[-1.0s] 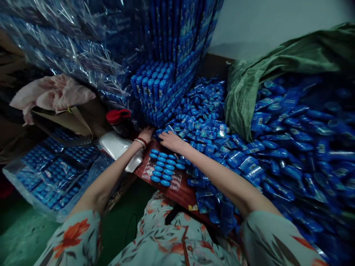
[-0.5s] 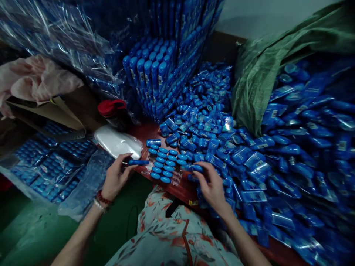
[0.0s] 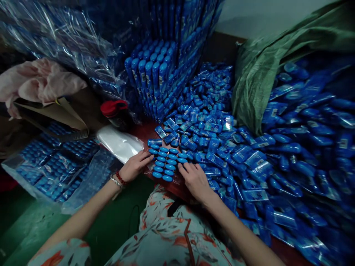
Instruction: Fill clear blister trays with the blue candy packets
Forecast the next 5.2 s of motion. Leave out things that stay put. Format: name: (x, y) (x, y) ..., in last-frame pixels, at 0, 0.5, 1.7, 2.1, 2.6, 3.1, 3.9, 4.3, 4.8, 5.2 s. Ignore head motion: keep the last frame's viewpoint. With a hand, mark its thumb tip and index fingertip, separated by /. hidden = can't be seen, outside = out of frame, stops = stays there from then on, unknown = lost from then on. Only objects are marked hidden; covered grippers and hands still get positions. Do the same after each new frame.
blue candy packet: (154, 142) (154, 142) (136, 159) (149, 161) stops
blue candy packet: hidden hidden (200, 146) (187, 172) (180, 169) stops
blue candy packet: (161, 132) (161, 132) (161, 132) (161, 132) (161, 132) (158, 133) (139, 171) (146, 164) stops
blue candy packet: hidden hidden hidden hidden (174, 140) (174, 141) (193, 172) (180, 176) stops
left hand: (147, 163)/(157, 157) (145, 159)/(153, 157) (133, 160)/(132, 155) (145, 166)/(152, 160) (148, 166)/(157, 161) (152, 134)/(158, 128) (135, 174)/(140, 166) (143, 170)/(151, 165) (150, 171)/(151, 174) (149, 175)/(157, 166)
right hand: (183, 170)/(178, 166) (181, 168)/(176, 165) (200, 151)/(196, 144) (189, 175)/(187, 168) (181, 174)/(175, 172) (185, 152)/(178, 147) (194, 174)/(192, 169) (186, 183)/(179, 175) (183, 178)/(175, 172) (200, 185)/(190, 173)

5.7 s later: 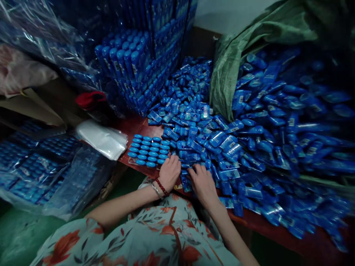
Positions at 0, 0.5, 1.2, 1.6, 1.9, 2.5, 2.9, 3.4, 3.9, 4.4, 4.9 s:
blue candy packet: hidden (164, 169) (129, 160) (129, 159) (130, 158) (129, 159) (129, 159) (128, 160) (126, 156) (130, 157) (113, 157)
blue candy packet: (191, 169) (187, 169) (172, 171) (163, 168) (162, 165) (160, 164) (161, 166) (160, 163) (158, 162) (158, 162) hidden
left hand: (177, 164)/(178, 163) (149, 175)/(156, 167) (124, 167)/(129, 158) (126, 166)/(135, 161) (128, 163)/(136, 159) (129, 160)/(134, 159) (129, 161)/(134, 157) (128, 161)/(134, 157) (126, 159)/(130, 154) (131, 160)/(134, 155) (118, 159)/(118, 156)
right hand: (190, 174)/(188, 169) (195, 172)/(188, 167) (174, 175)/(175, 169) (170, 172)/(162, 167) (163, 170)/(159, 167) (162, 167)/(162, 162) (164, 167)/(166, 161) (164, 166)/(162, 163) (161, 169)/(156, 167) (158, 167)/(159, 156) (140, 158)/(138, 154)

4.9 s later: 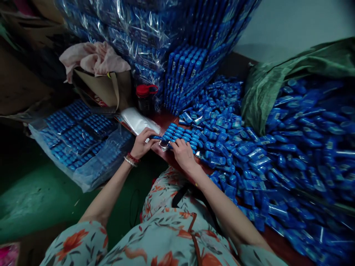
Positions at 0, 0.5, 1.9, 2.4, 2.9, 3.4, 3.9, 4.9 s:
blue candy packet: (156, 137) (156, 142) (165, 145) hidden hidden hidden hidden hidden
blue candy packet: hidden hidden (190, 143) (178, 148) (174, 159) (172, 146) hidden hidden
left hand: (160, 140)/(160, 138) (155, 144)/(156, 136) (163, 146)/(172, 147) (163, 144)/(172, 138) (170, 165)/(175, 156) (165, 145)/(169, 135) (166, 144)/(172, 136) (171, 130)/(168, 130)
right hand: (172, 147)/(170, 144) (173, 148)/(171, 147) (189, 142)/(188, 139) (185, 145)/(183, 141) (177, 160)/(175, 156) (173, 150)/(171, 150) (171, 150)/(168, 146) unknown

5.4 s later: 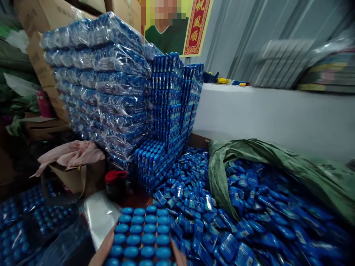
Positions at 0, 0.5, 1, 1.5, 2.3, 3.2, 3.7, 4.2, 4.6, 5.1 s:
clear blister tray: (141, 240) (149, 144) (150, 146) (151, 144) hidden hidden hidden hidden hidden hidden
left hand: (120, 227)/(125, 212) (154, 161)/(132, 151) (158, 161)/(130, 151) (157, 161)/(132, 152) outside unknown

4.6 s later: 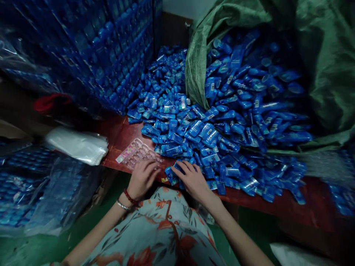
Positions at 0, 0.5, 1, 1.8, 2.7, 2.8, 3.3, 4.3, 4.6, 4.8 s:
blue candy packet: hidden (173, 176) (145, 147) (140, 149) (137, 144) stops
blue candy packet: hidden (179, 165) (164, 160) (148, 155) (147, 148) stops
blue candy packet: hidden hidden hidden hidden (181, 179) (182, 178) (177, 176) (135, 149) stops
blue candy packet: hidden hidden hidden hidden (192, 181) (193, 180) (193, 173) (145, 152) stops
left hand: (157, 171)/(157, 162) (173, 177)/(171, 168) (139, 151)/(145, 144) (135, 152)/(143, 148) (164, 177)/(172, 169) (177, 185)/(185, 181) (173, 183)/(180, 178) (133, 155)/(142, 150) (144, 166)/(151, 157) (170, 176)/(170, 167)
right hand: (187, 177)/(173, 168) (181, 167)/(177, 164) (167, 165)/(169, 158) (151, 160)/(147, 155) (198, 188)/(191, 176) (196, 192)/(190, 178) (195, 186)/(192, 177) (144, 156)/(140, 150) (176, 169)/(167, 159) (195, 174)/(189, 168)

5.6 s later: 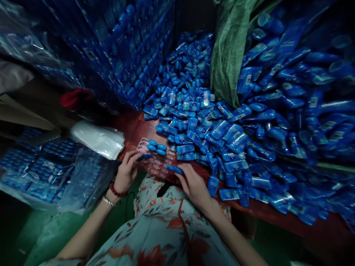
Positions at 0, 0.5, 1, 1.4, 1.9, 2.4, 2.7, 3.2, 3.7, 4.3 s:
blue candy packet: (144, 157) (150, 156) (147, 151) stops
blue candy packet: (175, 169) (161, 158) (157, 154) stops
blue candy packet: hidden hidden (184, 154) (187, 155) (153, 170) (147, 158) (146, 154) stops
blue candy packet: hidden hidden hidden (186, 168) (179, 176) (156, 162) (155, 159) stops
blue candy packet: hidden hidden hidden hidden (185, 155) (185, 155) (185, 155) (187, 155) (184, 172) (145, 165)
blue candy packet: hidden hidden hidden hidden (212, 186) (212, 186) (212, 186) (213, 188) (198, 184) (157, 166)
left hand: (140, 163)/(146, 154) (144, 161)/(152, 156) (145, 158)/(152, 151) (181, 157)/(183, 151) (146, 175)/(152, 167) (143, 163)/(151, 159) (144, 160)/(151, 156) (184, 167)/(188, 157) (177, 175)/(182, 169) (138, 166)/(147, 161)
right hand: (179, 174)/(176, 165) (164, 162)/(158, 156) (167, 162)/(158, 153) (187, 172)/(188, 163) (185, 180)/(182, 174) (158, 167)/(155, 164) (154, 162)/(150, 157) (211, 184)/(214, 177) (196, 185)/(197, 177) (159, 172)/(154, 165)

